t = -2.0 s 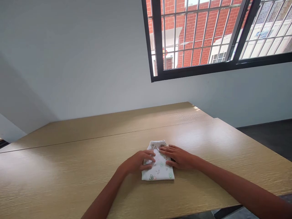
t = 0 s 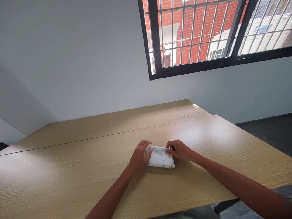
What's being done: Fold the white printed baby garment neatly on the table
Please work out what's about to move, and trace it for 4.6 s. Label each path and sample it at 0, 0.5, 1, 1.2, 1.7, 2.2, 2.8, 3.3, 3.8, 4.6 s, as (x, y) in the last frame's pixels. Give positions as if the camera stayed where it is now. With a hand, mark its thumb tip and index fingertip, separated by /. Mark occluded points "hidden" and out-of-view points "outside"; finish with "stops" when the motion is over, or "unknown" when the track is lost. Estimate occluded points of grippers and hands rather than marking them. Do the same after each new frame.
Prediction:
white printed baby pants: (160, 157) (161, 154) (162, 155) (161, 155) (161, 154) (159, 151) (172, 174) (161, 149) (157, 145) (161, 159)
left hand: (151, 149)/(153, 145) (159, 157)/(159, 155) (161, 161)/(160, 146) (167, 173)/(161, 149) (160, 167)/(170, 160) (160, 166)/(169, 157) (122, 150)/(119, 149) (158, 147)/(161, 141) (143, 159)/(147, 144) (159, 167)/(159, 152)
right hand: (167, 150)/(169, 152) (168, 156)/(174, 160) (169, 148)/(170, 150) (168, 151)/(168, 152) (169, 158)/(170, 159) (163, 164)/(160, 165) (195, 135)/(207, 127) (173, 124)/(170, 124) (172, 135)/(174, 136) (171, 139)/(170, 135)

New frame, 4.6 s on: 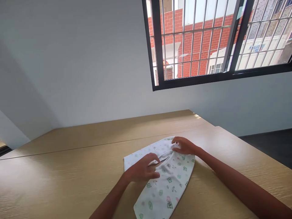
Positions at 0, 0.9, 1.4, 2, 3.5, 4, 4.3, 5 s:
white printed baby pants: (163, 171) (159, 166) (159, 166) (160, 165) (163, 171) stops
left hand: (161, 179)/(161, 163) (140, 164)/(139, 164) (142, 162)/(143, 162) (139, 156)/(138, 160) (140, 162)/(135, 165) (142, 162)/(142, 162) (141, 160)/(139, 164) (139, 156)/(139, 158)
right hand: (173, 149)/(172, 145) (183, 155)/(180, 153) (182, 157)/(178, 153) (183, 147)/(183, 149) (185, 156)/(186, 157) (185, 154)/(187, 157) (184, 153)/(187, 157) (184, 153)/(184, 156)

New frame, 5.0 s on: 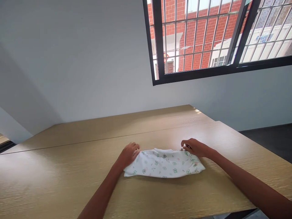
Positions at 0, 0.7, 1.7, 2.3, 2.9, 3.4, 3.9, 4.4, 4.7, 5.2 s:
white printed baby pants: (164, 164) (162, 166) (167, 160) (162, 168) (162, 168) (163, 166) (163, 167) (164, 168) (161, 174) (165, 175)
left hand: (140, 150)/(140, 152) (149, 168)/(153, 174) (138, 153)/(136, 160) (136, 159)/(130, 161) (129, 164)/(123, 162) (145, 168)/(151, 164) (135, 179)/(139, 180) (152, 176)/(155, 174) (157, 167)/(155, 155) (165, 171)/(164, 154)
right hand: (185, 147)/(184, 150) (187, 174)/(181, 174) (198, 155)/(199, 161) (182, 153)/(192, 153) (184, 152)/(194, 152) (187, 154)/(187, 150) (187, 152)/(189, 152) (187, 153)/(185, 152) (207, 197)/(193, 190) (166, 166)/(161, 159)

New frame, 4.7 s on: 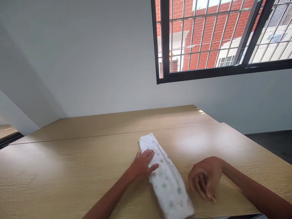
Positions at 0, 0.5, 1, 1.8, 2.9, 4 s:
white printed baby pants: (162, 173) (167, 174) (166, 175) (167, 167) (168, 166) (169, 171)
left hand: (158, 165)/(157, 154) (167, 169)/(166, 153) (159, 165)/(160, 161) (154, 152)/(156, 147) (158, 153)/(157, 154) (166, 163)/(167, 159)
right hand: (210, 198)/(195, 190) (168, 165)/(163, 157) (173, 163)/(171, 161) (176, 142)/(178, 144) (174, 148)/(174, 153) (178, 173)/(169, 159)

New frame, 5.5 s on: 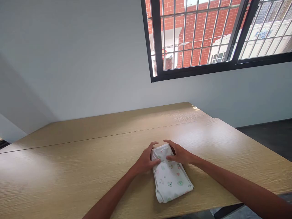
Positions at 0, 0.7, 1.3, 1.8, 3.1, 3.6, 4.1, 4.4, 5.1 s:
white printed baby pants: (170, 174) (171, 173) (168, 170) (166, 173) (166, 161) (164, 160) (167, 160) (166, 160) (165, 157)
left hand: (161, 161)/(160, 144) (163, 171)/(168, 160) (160, 169)/(167, 161) (158, 169)/(167, 165) (162, 171)/(162, 159) (160, 164)/(161, 159) (162, 168)/(166, 170) (162, 170)/(166, 172) (145, 150)/(148, 147)
right hand: (169, 158)/(164, 143) (185, 173)/(167, 163) (178, 171)/(171, 170) (177, 175)/(170, 172) (178, 172)/(167, 153) (171, 162)/(169, 165) (173, 163)/(169, 161) (175, 160)/(170, 162) (171, 149)/(171, 152)

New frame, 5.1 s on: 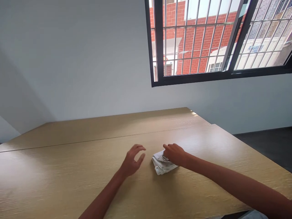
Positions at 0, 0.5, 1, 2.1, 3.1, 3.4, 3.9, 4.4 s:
white printed baby pants: (164, 163) (165, 170) (159, 167) hidden (142, 183) (145, 174) (149, 180) (151, 172)
left hand: (145, 154)/(147, 151) (161, 176)/(166, 176) (151, 160)/(152, 154) unknown
right hand: (170, 155)/(170, 158) (166, 165)/(167, 163) (161, 149)/(166, 150) (174, 183)/(169, 181) (160, 155)/(155, 146) (166, 146)/(163, 139) (196, 213)/(180, 190) (199, 161)/(196, 163)

